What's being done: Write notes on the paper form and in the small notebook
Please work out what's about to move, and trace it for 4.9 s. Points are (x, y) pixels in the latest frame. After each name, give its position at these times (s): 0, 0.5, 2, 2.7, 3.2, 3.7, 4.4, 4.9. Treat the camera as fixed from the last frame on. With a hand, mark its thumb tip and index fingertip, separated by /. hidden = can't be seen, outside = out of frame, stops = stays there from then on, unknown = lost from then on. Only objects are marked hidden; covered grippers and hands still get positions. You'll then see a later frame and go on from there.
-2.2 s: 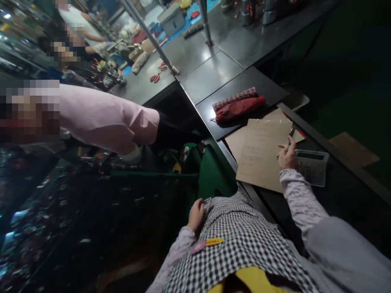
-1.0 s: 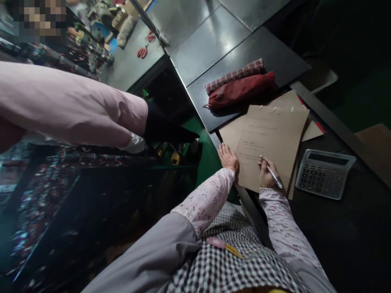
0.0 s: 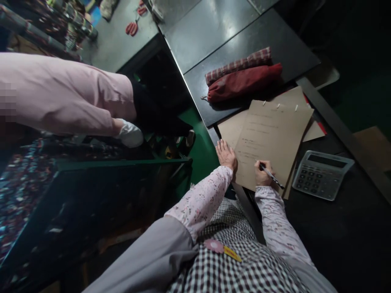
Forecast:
black and silver pen: (272, 177) (270, 178) (270, 178) (264, 177) (251, 176) (269, 179) (266, 180) (265, 180)
right hand: (258, 161)/(258, 162) (259, 161)/(258, 164) (260, 162)/(259, 164) (254, 161)/(255, 159) (242, 160)/(242, 159) (259, 162)/(258, 163) stops

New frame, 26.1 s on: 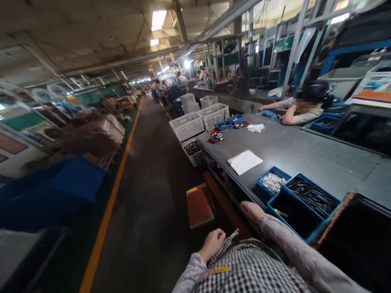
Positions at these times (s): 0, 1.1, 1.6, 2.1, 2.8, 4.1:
slim white pen with black grip: hidden (223, 127) (223, 125) (231, 147) (239, 179) (244, 165)
left hand: (224, 237)/(224, 241) (221, 127)/(222, 128) (221, 124)/(222, 125) (226, 147)/(227, 150) (231, 167)/(236, 165) (230, 169)/(233, 167)

